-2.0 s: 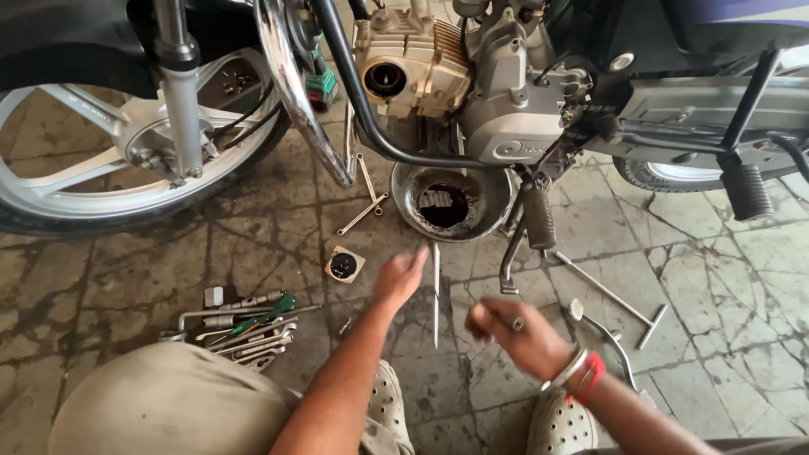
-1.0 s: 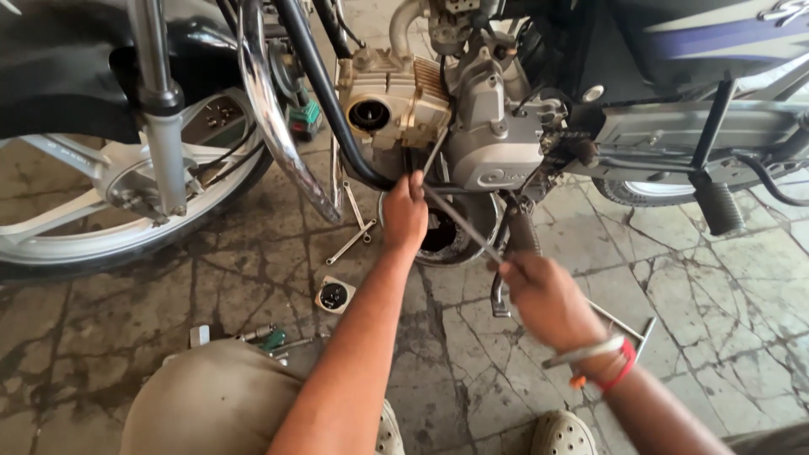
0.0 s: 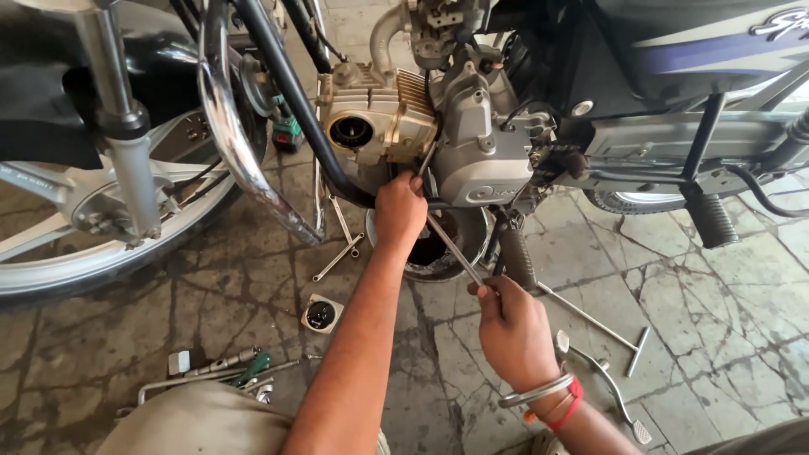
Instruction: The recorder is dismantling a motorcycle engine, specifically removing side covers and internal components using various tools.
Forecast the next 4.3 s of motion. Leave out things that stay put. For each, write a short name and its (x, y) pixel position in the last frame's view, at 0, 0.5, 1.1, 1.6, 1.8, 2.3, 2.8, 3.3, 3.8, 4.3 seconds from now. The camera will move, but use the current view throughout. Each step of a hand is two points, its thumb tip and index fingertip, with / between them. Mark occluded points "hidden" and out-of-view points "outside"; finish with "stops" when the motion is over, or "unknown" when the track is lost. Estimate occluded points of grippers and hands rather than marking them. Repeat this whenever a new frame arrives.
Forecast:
steel T-handle socket wrench: (450, 243) (454, 247) (454, 248) (456, 255) (455, 257) (460, 262) (443, 278) (434, 393) (447, 404) (449, 281)
left hand: (419, 178)/(418, 183) (427, 180)/(422, 183) (426, 177)/(420, 177) (435, 204)/(419, 168) (434, 200)/(424, 172) (433, 201)/(425, 173) (431, 205)/(422, 190) (459, 166)/(429, 146) (444, 172)/(423, 144) (415, 165)/(409, 186)
right hand: (482, 287)/(477, 291) (481, 285)/(478, 290) (473, 280)/(474, 294) (471, 278)/(470, 293) (457, 289)/(475, 295) (530, 239)/(564, 222) (450, 311)/(460, 316) (453, 416)/(460, 434) (471, 423)/(479, 436) (481, 322)/(475, 332)

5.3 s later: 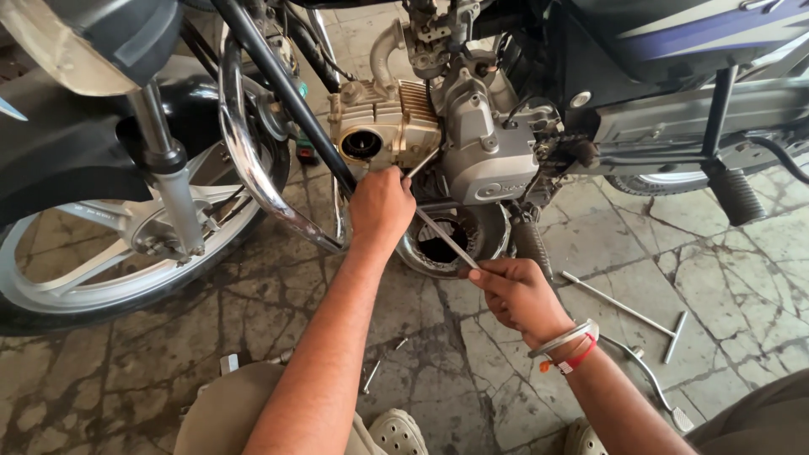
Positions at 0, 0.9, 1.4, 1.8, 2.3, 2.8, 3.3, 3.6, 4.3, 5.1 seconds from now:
steel T-handle socket wrench: (441, 234) (454, 295) (450, 292) (436, 242) (425, 234) (418, 238) (408, 245) (412, 243) (418, 236) (417, 234)
thin black engine cable: hidden (428, 104) (424, 107) (409, 104) (407, 103) (404, 104) (409, 103) (417, 104) (413, 107) (421, 110)
left hand: (409, 180)/(399, 185) (439, 134)/(433, 138) (435, 138)/(415, 142) (393, 130)/(377, 137) (394, 132)/(377, 137) (393, 133)/(378, 135) (393, 131)/(377, 136) (407, 127)/(377, 133) (406, 141)/(383, 151) (404, 154)/(394, 155)
right hand: (476, 272)/(466, 281) (487, 340)/(477, 340) (483, 337)/(471, 338) (473, 289)/(459, 292) (454, 277)/(440, 280) (438, 279)/(424, 277) (418, 285)/(407, 284) (422, 280)/(411, 279) (437, 273)/(422, 273) (432, 270)/(422, 277)

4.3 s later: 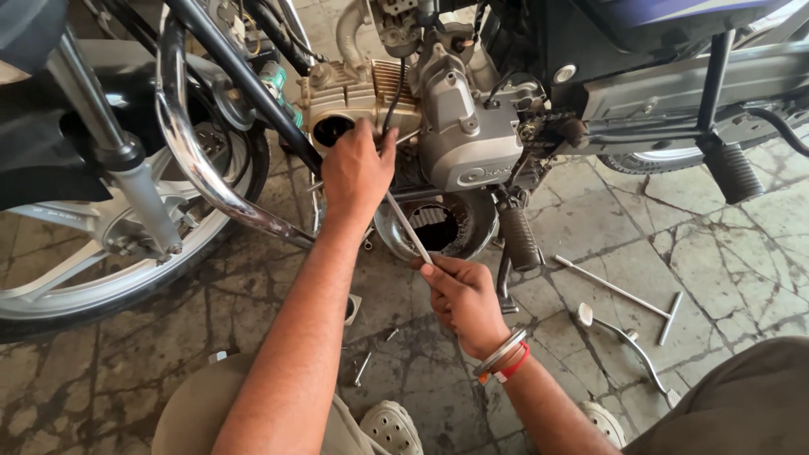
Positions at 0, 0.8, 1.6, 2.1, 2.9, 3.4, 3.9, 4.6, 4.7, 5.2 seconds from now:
left hand: (393, 128)/(369, 140) (392, 143)/(381, 144) (387, 175)/(375, 143) (392, 168)/(381, 136) (385, 168)/(384, 139) (384, 164)/(382, 140) (384, 163)/(384, 140) (375, 162)/(402, 168) (367, 158)/(392, 163) (365, 148)/(387, 166)
right hand: (429, 267)/(413, 267) (423, 264)/(413, 272) (415, 266)/(410, 277) (425, 262)/(412, 263) (424, 261)/(410, 263) (425, 261)/(409, 262) (422, 252)/(402, 268) (430, 250)/(416, 265) (426, 253)/(412, 266) (423, 254)/(408, 268)

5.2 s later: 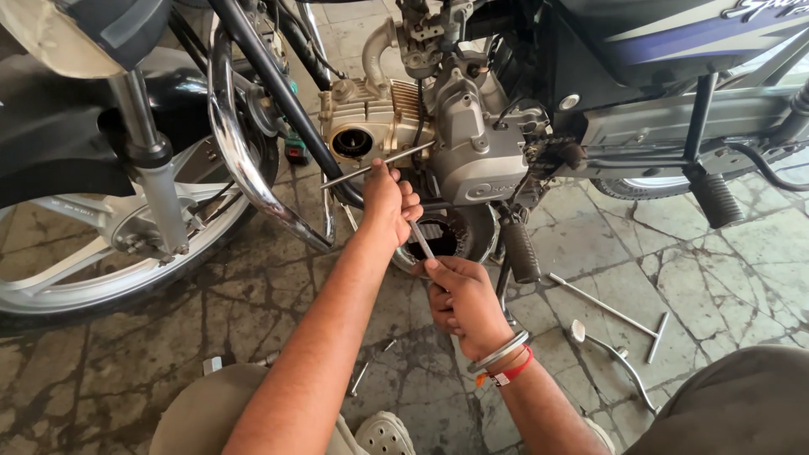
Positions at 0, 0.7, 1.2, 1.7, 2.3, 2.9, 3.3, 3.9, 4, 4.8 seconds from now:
steel T-handle socket wrench: (421, 239) (420, 239) (419, 238) (420, 238) (419, 238) (423, 244) (428, 248) (432, 249) (440, 250) (422, 247)
right hand: (432, 261)/(416, 274) (434, 260)/(413, 272) (430, 262)/(412, 275) (429, 262)/(413, 275) (428, 262)/(412, 274) (447, 227)/(396, 296) (543, 250)/(529, 257) (444, 272)/(425, 283) (453, 269)/(433, 281) (429, 268)/(412, 282)

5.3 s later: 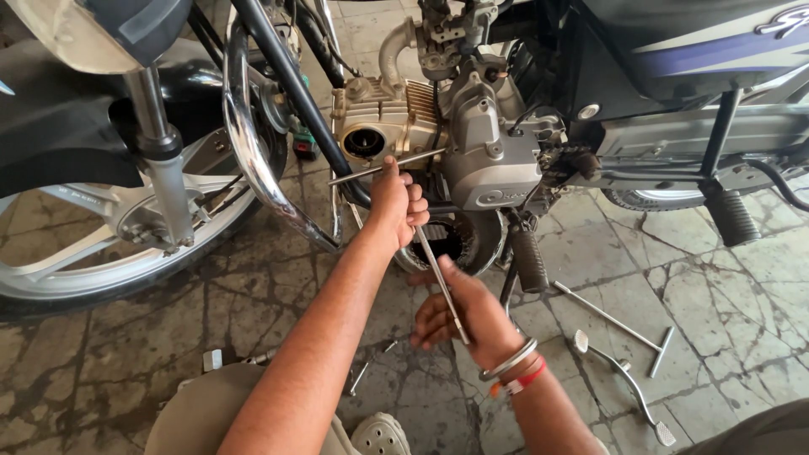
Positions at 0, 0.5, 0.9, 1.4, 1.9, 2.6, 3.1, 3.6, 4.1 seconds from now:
steel T-handle socket wrench: (427, 250) (397, 235) (443, 248) (453, 251) (433, 251) stops
left hand: (386, 155)/(402, 183) (392, 142)/(408, 175) (389, 161)/(416, 188) (390, 175)/(420, 194) (388, 164)/(412, 189) stops
right hand: (449, 258)/(411, 284) (396, 275)/(392, 272) (453, 265)/(442, 289) (466, 263)/(457, 294) (440, 261)/(435, 291) (443, 259)/(455, 294) (441, 258)/(451, 295) stops

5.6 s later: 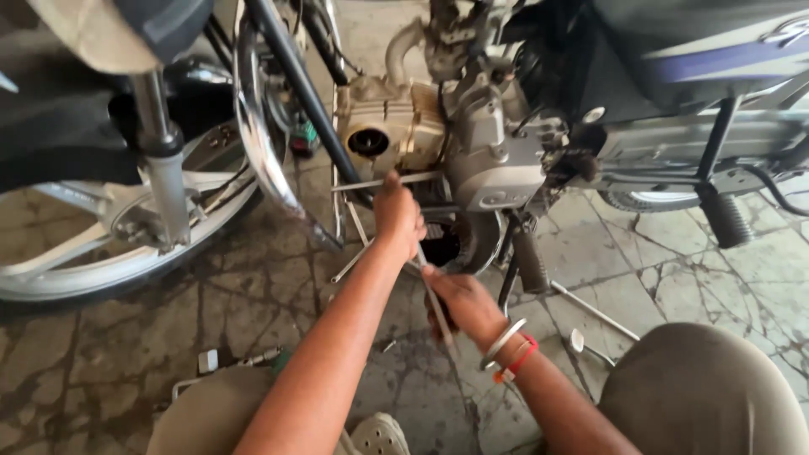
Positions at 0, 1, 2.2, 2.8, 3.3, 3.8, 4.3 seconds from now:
steel T-handle socket wrench: (422, 259) (429, 395) hidden hidden hidden hidden hidden
left hand: (389, 168)/(404, 197) (411, 344)/(430, 362) (521, 114)/(460, 107) (502, 115)/(462, 119) (503, 113)/(463, 116) (499, 113)/(459, 115) (496, 114)/(457, 121)
right hand: (437, 260)/(445, 293) (448, 184)/(529, 142) (471, 174)/(516, 155) (476, 168)/(516, 155) (479, 169)/(517, 157) (473, 169)/(517, 155) (452, 179)/(514, 157)

